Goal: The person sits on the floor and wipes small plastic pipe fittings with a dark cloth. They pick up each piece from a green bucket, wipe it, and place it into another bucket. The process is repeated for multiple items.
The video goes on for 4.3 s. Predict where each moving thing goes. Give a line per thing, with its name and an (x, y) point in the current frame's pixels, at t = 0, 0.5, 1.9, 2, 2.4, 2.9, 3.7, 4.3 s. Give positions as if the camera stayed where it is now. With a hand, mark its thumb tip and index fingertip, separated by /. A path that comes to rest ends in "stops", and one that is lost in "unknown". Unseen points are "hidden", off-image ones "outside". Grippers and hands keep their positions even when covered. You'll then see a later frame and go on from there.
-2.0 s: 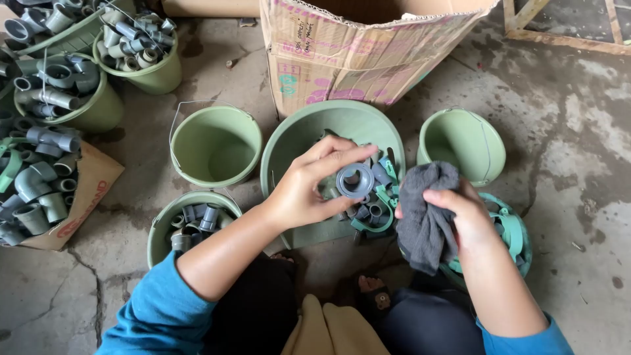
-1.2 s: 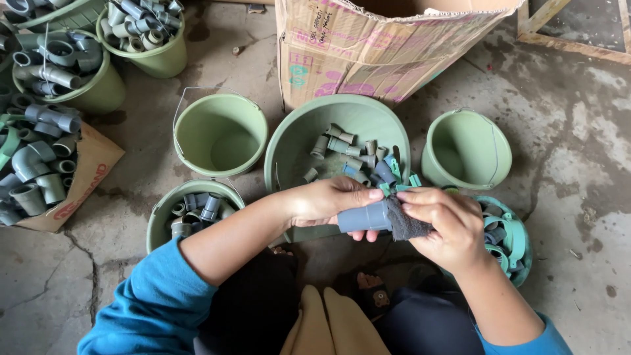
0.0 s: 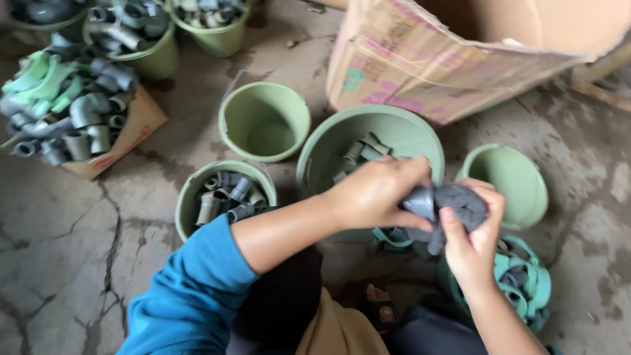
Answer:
dark grey cloth: (457, 210) (378, 207) (262, 202) (267, 195) (358, 183) (456, 210) (477, 208) (464, 208)
blue-grey pipe fitting: (419, 202) (409, 206) (224, 196) (222, 184) (217, 189) stops
left hand: (431, 232)/(425, 184) (413, 230)/(427, 191) (231, 205)/(221, 186) (231, 202)/(219, 181) (343, 174)/(344, 162) (462, 177)/(457, 166) (395, 204)/(396, 200) (377, 165)/(380, 161)
right hand: (444, 209)/(466, 192) (386, 176)/(392, 168) (259, 202)/(268, 180) (265, 194)/(270, 174) (367, 180)/(368, 160) (504, 171)/(458, 167) (505, 191)/(468, 181) (502, 195)/(468, 182)

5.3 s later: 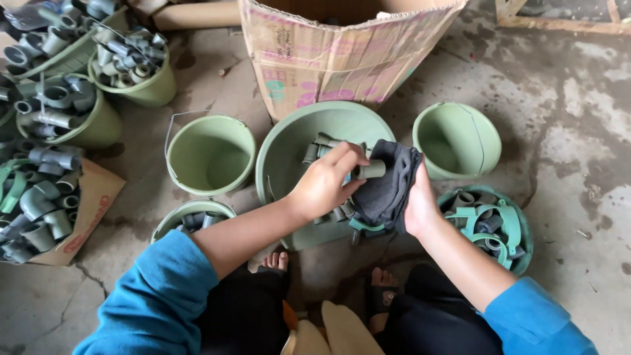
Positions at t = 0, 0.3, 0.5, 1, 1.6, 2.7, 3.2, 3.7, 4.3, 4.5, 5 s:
dark grey cloth: (387, 185) (382, 207) (394, 212) (382, 199) (372, 178) (391, 206) (369, 200) (372, 197) (361, 206) (379, 212) (389, 196)
small grey-green pipe fitting: (370, 170) (372, 177) (374, 182) (379, 196) hidden (342, 182) (356, 190) (351, 192) (345, 194) (360, 191) (343, 168)
left hand: (367, 179)/(365, 164) (388, 215)/(387, 212) (396, 211)/(392, 201) (384, 203)/(378, 187) (352, 170)/(370, 183) (350, 192)/(363, 167) (368, 194)/(366, 182) (361, 176)/(355, 184) (351, 206)/(340, 185) (360, 206)/(356, 175) (344, 175)/(338, 155)
right hand: (419, 149)/(378, 149) (397, 175)/(371, 181) (403, 167)/(390, 183) (384, 158)/(389, 170) (352, 181)/(376, 166) (392, 171)/(370, 179) (381, 164)/(367, 159) (364, 175)/(387, 161) (362, 171)/(377, 152) (382, 162)/(361, 178) (376, 197)/(377, 166)

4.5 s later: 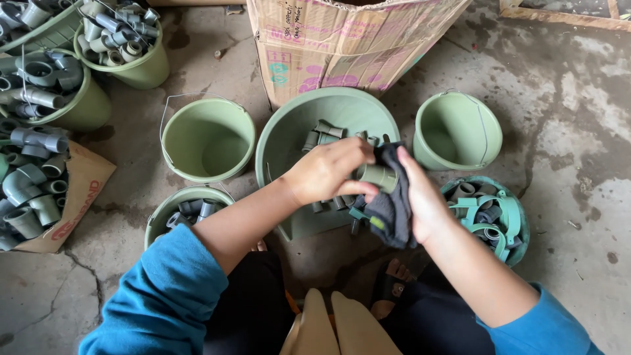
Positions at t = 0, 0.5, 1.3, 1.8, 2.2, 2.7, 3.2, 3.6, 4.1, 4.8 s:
dark grey cloth: (391, 200) (405, 184) (407, 180) (402, 177) (386, 175) (401, 193) (381, 186) (394, 219) (375, 212) (396, 191)
small grey-green pipe fitting: (378, 177) (362, 152) (366, 164) (365, 166) (338, 136) (359, 176) (350, 182) (346, 193) (340, 206) (287, 149)
left hand: (378, 193)/(373, 162) (363, 161)/(358, 140) (371, 173)/(360, 157) (364, 159)/(360, 162) (354, 150)/(345, 134) (373, 193)/(365, 164) (347, 144)/(361, 199) (363, 196)/(359, 180) (356, 182)/(345, 225) (314, 144)/(312, 155)
right hand: (397, 148)/(372, 165) (392, 184)/(393, 153) (387, 173)/(404, 161) (384, 186)/(391, 166) (394, 174)/(383, 164) (381, 198)/(376, 179) (381, 177)/(372, 174) (375, 199)/(373, 200) (376, 199)/(357, 207) (406, 167)/(380, 166)

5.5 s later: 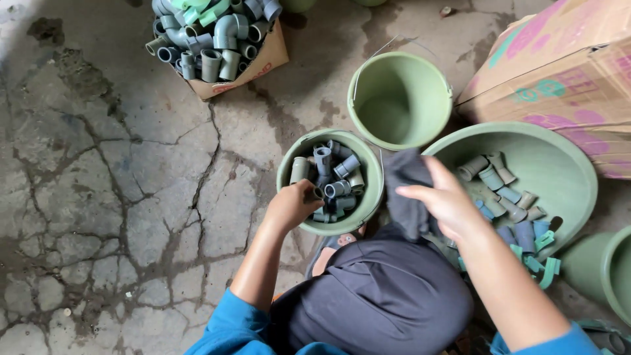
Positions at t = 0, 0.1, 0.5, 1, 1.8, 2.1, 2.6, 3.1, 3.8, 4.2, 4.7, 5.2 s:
dark grey cloth: (409, 192) (379, 193) (370, 192) (588, 269) (623, 315) (602, 307) (590, 296) outside (603, 316) (603, 320) (624, 325) outside
small grey-green pipe fitting: (313, 195) (314, 197) (322, 184) (358, 190) (442, 204) (442, 204) hidden hidden hidden hidden hidden hidden
grey-green pipe reducer fitting: hidden hidden hidden hidden (484, 201) (484, 200) (542, 219) outside outside outside outside outside
left hand: (320, 205)/(314, 191) (324, 207)/(316, 195) (328, 195)/(315, 182) (418, 212)/(422, 189) (479, 224)/(477, 203) (477, 221)/(473, 194) (538, 221)/(545, 201) outside (618, 338)/(627, 304) (577, 271)/(552, 292) outside outside
right hand: (393, 190)/(406, 154) (364, 194)/(370, 164) (356, 196)/(362, 166) (597, 235)/(591, 219) outside outside/(614, 280) outside/(616, 285) outside outside/(629, 283) (558, 320)/(613, 311) (583, 319)/outside outside/(577, 324)

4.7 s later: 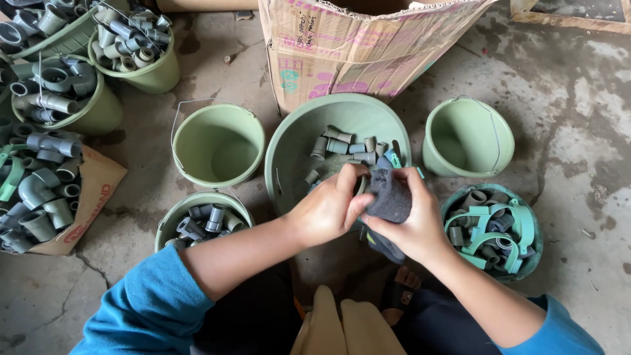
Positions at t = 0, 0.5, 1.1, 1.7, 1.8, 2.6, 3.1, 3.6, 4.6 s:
dark grey cloth: (387, 202) (433, 235) (418, 235) (394, 196) (399, 199) (400, 230) (399, 228) (433, 213) (414, 235)
grey-green pipe reducer fitting: (361, 184) (395, 213) (393, 211) (381, 195) (379, 193) (377, 205) (380, 199) (371, 171) (377, 200)
left hand: (369, 194)/(366, 171) (366, 230)/(386, 217) (381, 218)/(401, 197) (400, 209)/(391, 181) (402, 213)/(396, 172) (383, 184)/(375, 215) (379, 216)/(372, 185) (357, 176)/(364, 152) (376, 211)/(391, 182)
right hand: (368, 217)/(387, 179) (417, 195)/(391, 218) (403, 181)/(389, 196) (387, 202)/(396, 165) (394, 183)/(394, 164) (380, 222)/(383, 212) (407, 182)/(385, 203) (415, 220)/(431, 189) (387, 229)/(384, 214)

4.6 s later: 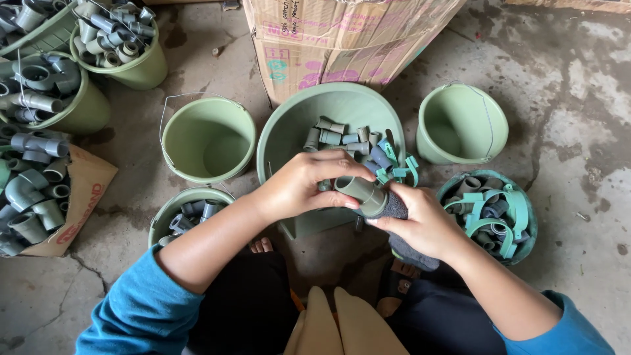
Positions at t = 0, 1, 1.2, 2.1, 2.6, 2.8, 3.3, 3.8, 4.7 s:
dark grey cloth: (404, 227) (397, 198) (390, 205) (428, 201) (412, 176) (388, 184) (351, 204) (207, 219) (198, 227)
grey-green pipe reducer fitting: (362, 193) (356, 191) (357, 205) (351, 184) (387, 209) (389, 186) (331, 160) (166, 257) hidden
left hand: (361, 204)/(375, 174) (367, 226)/(353, 175) (364, 179)/(353, 195) (356, 220)/(353, 169) (378, 220)/(388, 189) (404, 213)/(389, 169) (336, 184)/(333, 140) (175, 251)/(165, 245) (172, 240)/(172, 230)
right hand: (376, 223)/(374, 207) (391, 208)/(392, 183) (387, 203)/(384, 193) (434, 175)/(409, 167) (417, 144)/(421, 135) (395, 149)/(397, 140) (343, 137)/(344, 134) (178, 196)/(189, 204) (183, 225)/(173, 201)

